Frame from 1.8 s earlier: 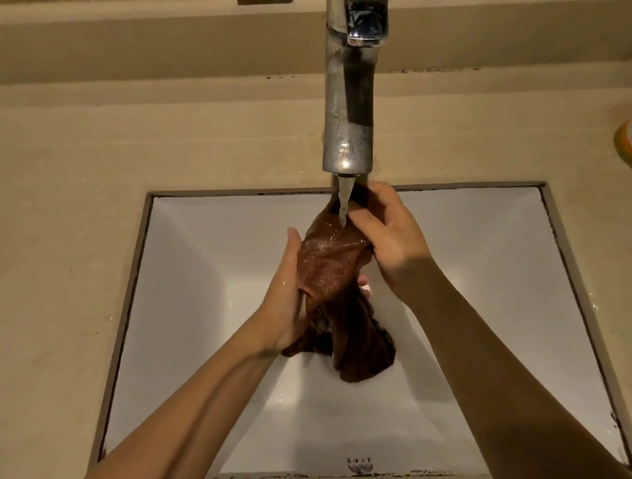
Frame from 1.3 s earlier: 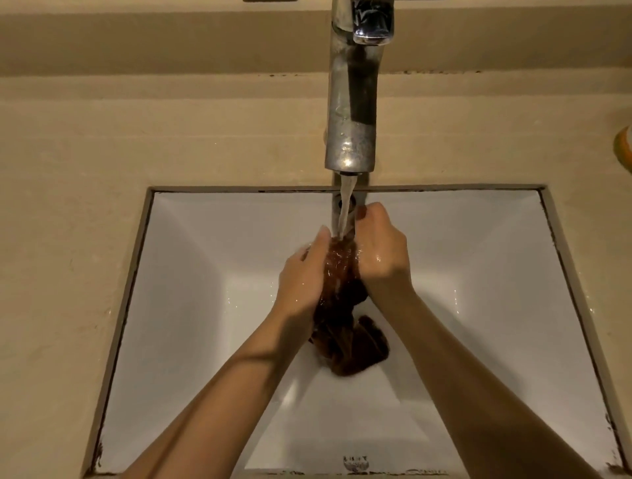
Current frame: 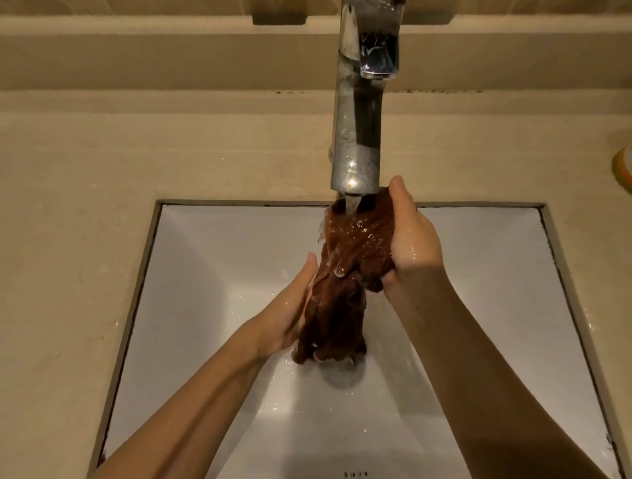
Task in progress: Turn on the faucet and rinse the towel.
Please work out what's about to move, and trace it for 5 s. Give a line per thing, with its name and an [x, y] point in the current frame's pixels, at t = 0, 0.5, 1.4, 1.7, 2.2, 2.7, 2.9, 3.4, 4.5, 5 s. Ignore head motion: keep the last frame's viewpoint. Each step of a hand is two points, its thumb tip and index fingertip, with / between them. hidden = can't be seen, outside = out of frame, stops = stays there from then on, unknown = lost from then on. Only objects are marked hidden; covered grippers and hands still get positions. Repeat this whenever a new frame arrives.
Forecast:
brown towel: [344, 272] [328, 286] [331, 284] [341, 278] [341, 269] [322, 294] [321, 293] [331, 297] [339, 309] [335, 314]
left hand: [312, 255]/[355, 269] [325, 231]/[343, 253] [320, 222]/[342, 234] [331, 233]/[344, 245] [309, 235]/[321, 227] [319, 209]/[339, 213] [340, 247]/[339, 244] [338, 213]/[339, 234] [340, 226]/[371, 254] [338, 218]/[370, 252]
right hand: [389, 177]/[362, 191] [327, 258]/[342, 229] [329, 231]/[327, 230] [357, 212]/[344, 226] [364, 245]/[366, 222] [323, 262]/[312, 219] [337, 250]/[334, 232] [338, 242]/[347, 247] [355, 213]/[343, 248] [362, 210]/[344, 239]

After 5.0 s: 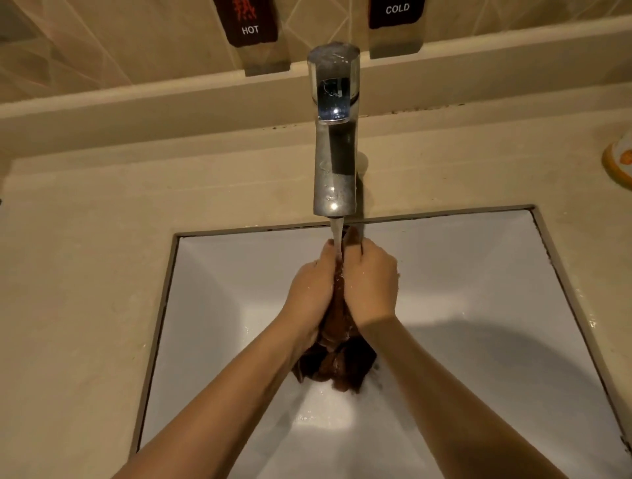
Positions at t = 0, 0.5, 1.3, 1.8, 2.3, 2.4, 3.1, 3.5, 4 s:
brown towel: [336, 326] [341, 323] [338, 287] [343, 328] [333, 322] [329, 323] [333, 303] [336, 305] [328, 347]
left hand: [332, 237]/[364, 265] [362, 333]/[370, 292] [326, 241]/[336, 277] [326, 239]/[343, 277] [336, 237]/[345, 258] [331, 235]/[339, 264] [330, 268]/[336, 262] [327, 233]/[346, 243] [327, 231]/[346, 247]
right hand: [354, 227]/[340, 256] [353, 224]/[371, 267] [343, 290]/[337, 257] [352, 230]/[340, 264] [337, 258]/[336, 239] [346, 250]/[338, 255] [350, 271]/[344, 265] [353, 244]/[337, 252] [330, 251]/[325, 261]

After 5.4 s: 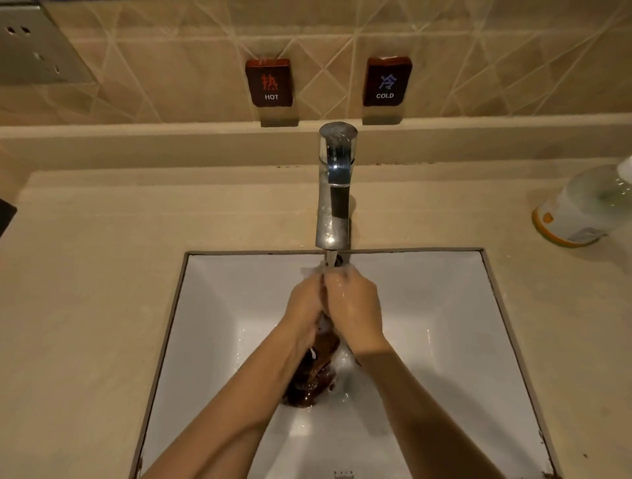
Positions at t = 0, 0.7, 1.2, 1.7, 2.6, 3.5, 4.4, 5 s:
brown towel: [318, 356] [329, 341] [331, 332] [339, 322] [329, 309] [338, 319] [328, 294] [322, 293]
left hand: [332, 269]/[342, 289] [335, 277]/[351, 293] [331, 261]/[347, 267] [323, 254]/[336, 260] [315, 256]/[325, 256] [314, 261]/[327, 283] [313, 254]/[329, 251] [325, 276]/[334, 272]
right hand: [332, 266]/[328, 280] [337, 253]/[330, 270] [360, 260]/[324, 276] [327, 280]/[328, 280] [317, 320]/[325, 263] [339, 255]/[333, 282] [361, 288]/[325, 309] [347, 245]/[337, 273]

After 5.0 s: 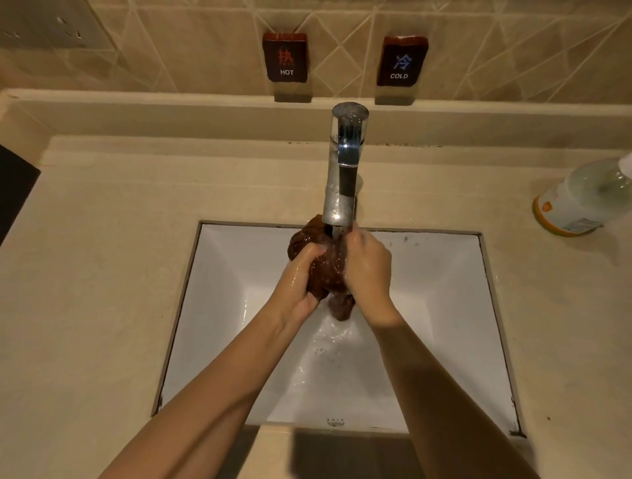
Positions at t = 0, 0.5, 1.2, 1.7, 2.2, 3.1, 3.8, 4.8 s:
brown towel: [326, 265] [319, 264] [327, 267] [332, 262] [333, 279] [334, 286] [340, 288] [323, 265]
left hand: [330, 250]/[338, 246] [315, 257]/[324, 250] [310, 246]/[332, 244] [298, 242]/[321, 240] [330, 227]/[351, 239] [327, 233]/[345, 248] [331, 243]/[348, 255] [318, 249]/[319, 222]
right hand: [352, 222]/[340, 247] [332, 237]/[337, 221] [334, 233]/[332, 227] [353, 227]/[347, 226] [328, 239]/[330, 236] [348, 233]/[339, 249] [352, 229]/[339, 246] [320, 268]/[330, 250]

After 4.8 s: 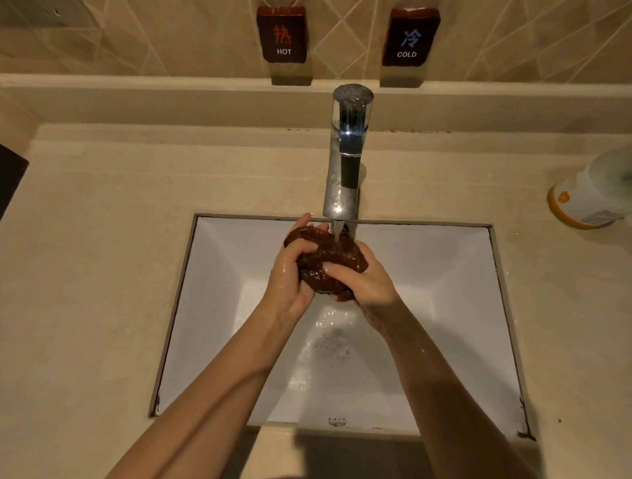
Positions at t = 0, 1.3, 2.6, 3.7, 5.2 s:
brown towel: [324, 260] [326, 265] [338, 275] [318, 264] [360, 268]
left hand: [318, 244]/[320, 215] [314, 218]/[341, 240] [332, 232]/[343, 249] [296, 214]/[338, 238] [346, 219]/[356, 230]
right hand: [321, 264]/[331, 244] [319, 255]/[324, 241] [354, 228]/[346, 238] [330, 247]/[327, 244] [367, 97]/[340, 138]

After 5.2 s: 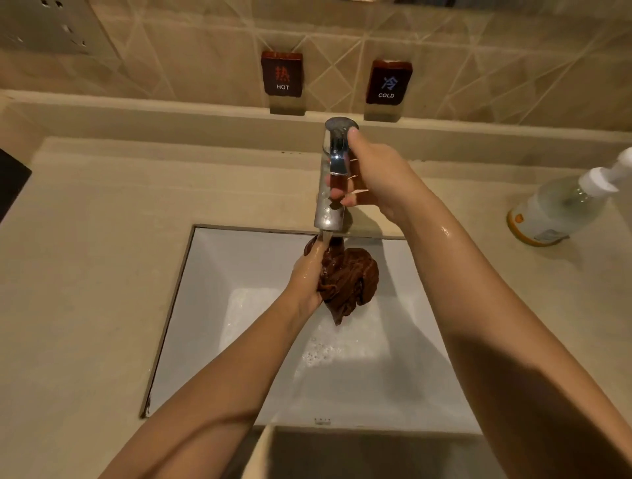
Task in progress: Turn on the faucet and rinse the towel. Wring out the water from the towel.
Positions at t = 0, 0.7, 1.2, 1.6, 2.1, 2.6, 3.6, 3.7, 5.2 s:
brown towel: [346, 277] [328, 276] [335, 289] [352, 310] [369, 314] [386, 305] [540, 307] [510, 270] [509, 276]
left hand: [334, 231]/[343, 242] [302, 230]/[322, 242] [332, 252]/[337, 254] [343, 268]/[352, 280] [376, 251]/[359, 271] [465, 151]/[448, 219] outside outside outside/[612, 149]
right hand: [353, 128]/[330, 161] [346, 128]/[332, 170] [346, 258]/[342, 249] [374, 275]/[350, 294] [403, 297]/[393, 287] [442, 295]/[446, 245] [555, 323]/[517, 231] [540, 287]/[526, 237] [604, 304]/outside

